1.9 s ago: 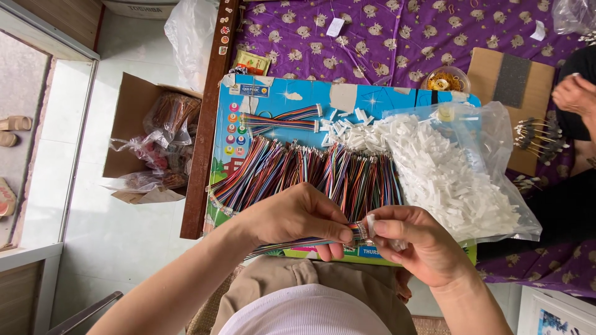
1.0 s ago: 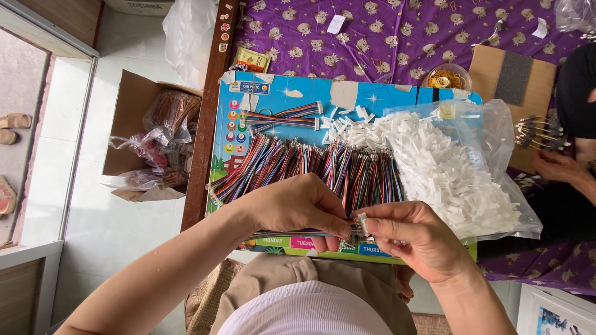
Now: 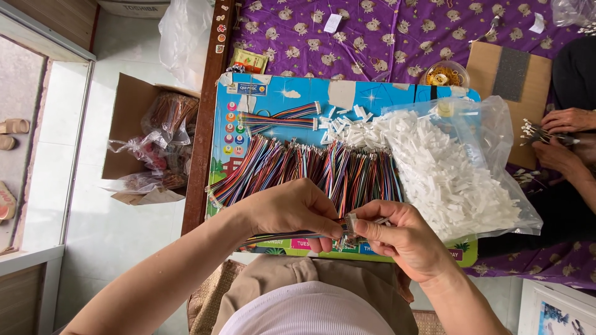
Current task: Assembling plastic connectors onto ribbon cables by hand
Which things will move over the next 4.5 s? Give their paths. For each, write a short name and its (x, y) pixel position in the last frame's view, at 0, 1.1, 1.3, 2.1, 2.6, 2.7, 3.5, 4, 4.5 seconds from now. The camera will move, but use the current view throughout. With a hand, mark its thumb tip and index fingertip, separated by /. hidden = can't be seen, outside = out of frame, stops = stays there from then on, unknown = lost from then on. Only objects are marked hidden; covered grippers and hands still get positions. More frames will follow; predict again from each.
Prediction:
multicolored ribbon cable: (291, 235) (296, 225) (296, 227) (284, 214) (284, 211) (283, 211) (309, 204) (306, 204) (369, 183)
white plastic connector: (352, 223) (348, 214) (347, 217) (351, 210) (351, 213) (350, 212) (364, 194) (363, 191) (411, 158)
left hand: (341, 236)/(333, 242) (345, 221)/(327, 240) (346, 224)/(334, 235) (340, 208)/(325, 230) (341, 212)/(323, 232) (338, 212)/(322, 231) (356, 199)/(351, 215) (356, 196)/(358, 206) (344, 180)/(345, 185)
right hand: (356, 226)/(353, 223) (349, 221)/(347, 213) (346, 222)/(342, 219) (353, 216)/(350, 210) (351, 219)/(347, 213) (350, 218)/(348, 213) (369, 199)/(364, 191) (368, 190)/(362, 186) (410, 153)/(407, 152)

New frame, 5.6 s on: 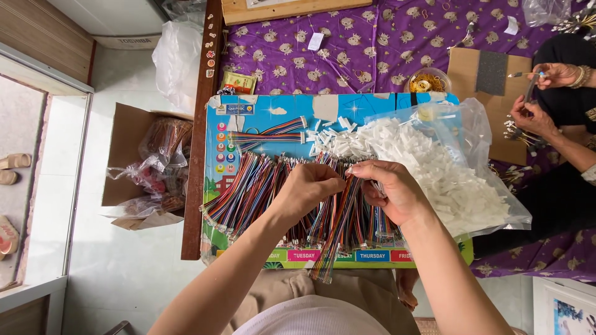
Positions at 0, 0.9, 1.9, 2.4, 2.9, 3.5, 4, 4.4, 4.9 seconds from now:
multicolored ribbon cable: (337, 226) (335, 224) (337, 220) (349, 198) (265, 138) (269, 138) (269, 138) (269, 138) hidden
multicolored ribbon cable: hidden hidden hidden hidden (388, 204) (387, 202) (366, 177) (350, 185) (330, 217)
white plastic connector: (351, 170) (354, 168) (358, 176) (372, 165) (303, 137) (302, 142) (302, 142) (302, 142) hidden
left hand: (344, 183)/(343, 189) (344, 181)/(343, 185) (347, 181)/(349, 185) (370, 173)/(371, 184) (289, 137)/(290, 136) (352, 210)/(340, 226) (362, 226)/(353, 235) (357, 211)/(360, 215) (334, 171)/(344, 177)
right hand: (356, 170)/(350, 168) (359, 169)/(353, 167) (363, 176)/(356, 176) (389, 158)/(382, 166) (399, 228)/(405, 226) (412, 234)/(402, 233) (359, 234)/(354, 245) (350, 238)/(361, 257) (348, 256)/(367, 280)

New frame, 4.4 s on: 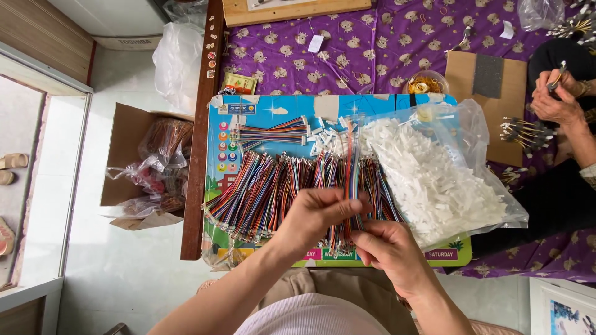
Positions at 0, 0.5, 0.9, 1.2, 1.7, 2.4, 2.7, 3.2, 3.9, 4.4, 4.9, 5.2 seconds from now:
multicolored ribbon cable: (353, 181) (334, 212) (321, 236) (319, 238) (316, 240) (321, 236) (323, 237) (318, 248) (312, 235) (314, 239) (303, 242) (302, 243)
left hand: (360, 206)/(364, 210) (339, 166)/(349, 172) (361, 208)/(355, 217) (361, 207)/(356, 221) (357, 209)/(352, 222) (351, 204)/(353, 208) (347, 205)/(349, 210) (358, 206)/(360, 213) (346, 218)/(350, 224) (351, 229)/(356, 234) (346, 242)/(345, 249) (346, 242)/(343, 250)
right hand: (352, 234)/(363, 253) (351, 251)/(369, 275) (354, 186)/(351, 194) (360, 183)/(347, 190) (351, 190)/(344, 197) (359, 183)/(350, 191) (352, 185)/(345, 189) (358, 183)/(351, 186) (369, 207)/(360, 194) (364, 221)/(363, 213) (369, 231)/(360, 226) (367, 233)/(359, 227)

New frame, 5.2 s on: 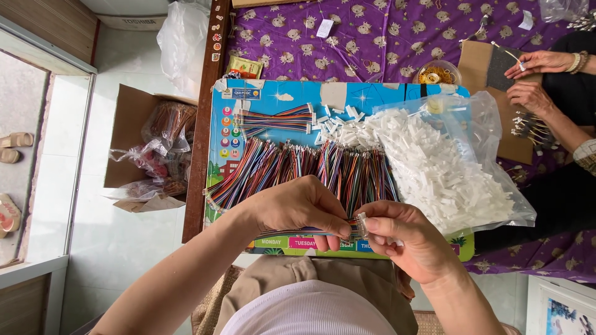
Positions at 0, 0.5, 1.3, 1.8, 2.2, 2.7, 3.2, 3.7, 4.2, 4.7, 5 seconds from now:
multicolored ribbon cable: (303, 232) (298, 231) (291, 228) (298, 218) (293, 216) (287, 210) (288, 213) (296, 218) (289, 214) (305, 216) (305, 220)
white plastic connector: (362, 224) (359, 226) (351, 215) (352, 211) (353, 208) (352, 208) (350, 209) (352, 210) (348, 209) (359, 212) (358, 211)
left hand: (348, 233)/(345, 241) (346, 233)/(341, 241) (345, 223)/(335, 232) (338, 205)/(328, 224) (338, 201)/(321, 218) (338, 201)/(316, 218) (335, 204)/(319, 220) (341, 202)/(319, 211) (336, 200)/(326, 212) (342, 197)/(343, 207) (343, 198)/(316, 211)
right hand: (370, 225)/(362, 218) (367, 226)/(359, 219) (350, 222)/(349, 216) (355, 215)/(350, 206) (354, 216)/(352, 209) (351, 216)/(351, 211) (348, 218)/(350, 213) (355, 215)/(353, 207) (351, 216)/(349, 210) (365, 214)/(356, 205) (364, 213)/(355, 204)

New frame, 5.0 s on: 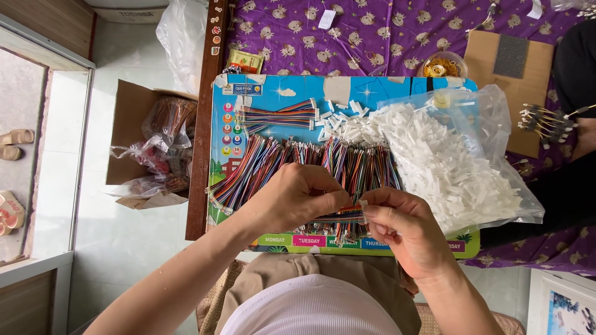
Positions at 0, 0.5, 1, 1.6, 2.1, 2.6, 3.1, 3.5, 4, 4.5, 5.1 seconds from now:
multicolored ribbon cable: (309, 221) (300, 231) (300, 221) (299, 221) (303, 225) (298, 223) (295, 217) (293, 213) (293, 217) (293, 222) (281, 133)
white plastic connector: (363, 210) (360, 213) (358, 211) (356, 214) (360, 218) (358, 217) (357, 215) (353, 214) (353, 212) (350, 211) (329, 129)
left hand: (348, 199)/(320, 212) (339, 212)/(329, 219) (335, 206)/(326, 213) (336, 205)/(332, 214) (339, 203)/(336, 212) (340, 207)/(335, 216) (345, 205)/(336, 213) (343, 203)/(333, 213) (347, 214)/(321, 227) (346, 212)/(323, 227) (300, 133)/(305, 133)
right hand: (369, 212)/(360, 203) (365, 215)/(356, 208) (366, 213)/(359, 207) (360, 218)/(359, 214) (365, 219)/(360, 214) (364, 222)/(358, 212) (360, 219)/(356, 213) (354, 219)/(355, 216) (357, 218)/(355, 208) (353, 215)/(353, 208) (415, 181)/(411, 188)

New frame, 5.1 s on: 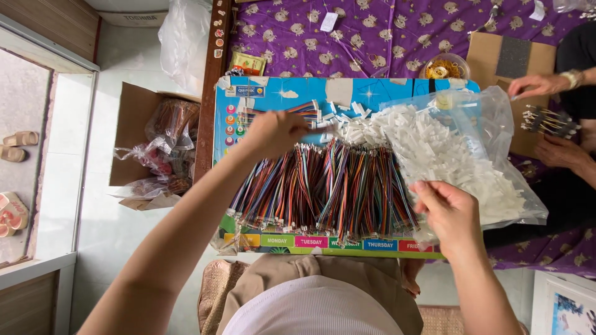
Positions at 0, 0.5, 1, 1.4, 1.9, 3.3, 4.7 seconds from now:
multicolored ribbon cable: (284, 133) (286, 111) stops
multicolored ribbon cable: hidden (386, 193) (376, 170) (351, 179) (344, 224) (326, 217) (316, 233)
white plastic connector: (332, 129) (325, 101) stops
white plastic connector: hidden hidden hidden hidden hidden (389, 199) (366, 205)
left hand: (303, 133)/(307, 134) (355, 195)/(350, 203) (375, 211)/(366, 230) (355, 167)/(361, 176) (378, 200)/(373, 215) (362, 201)/(370, 205) (361, 229)/(359, 241)
right hand: (418, 182)/(414, 188) (387, 232)/(392, 251) (373, 229)/(366, 242) (361, 238)/(381, 265) (405, 191)/(380, 188) (398, 193)/(381, 171) (378, 207)/(374, 203)

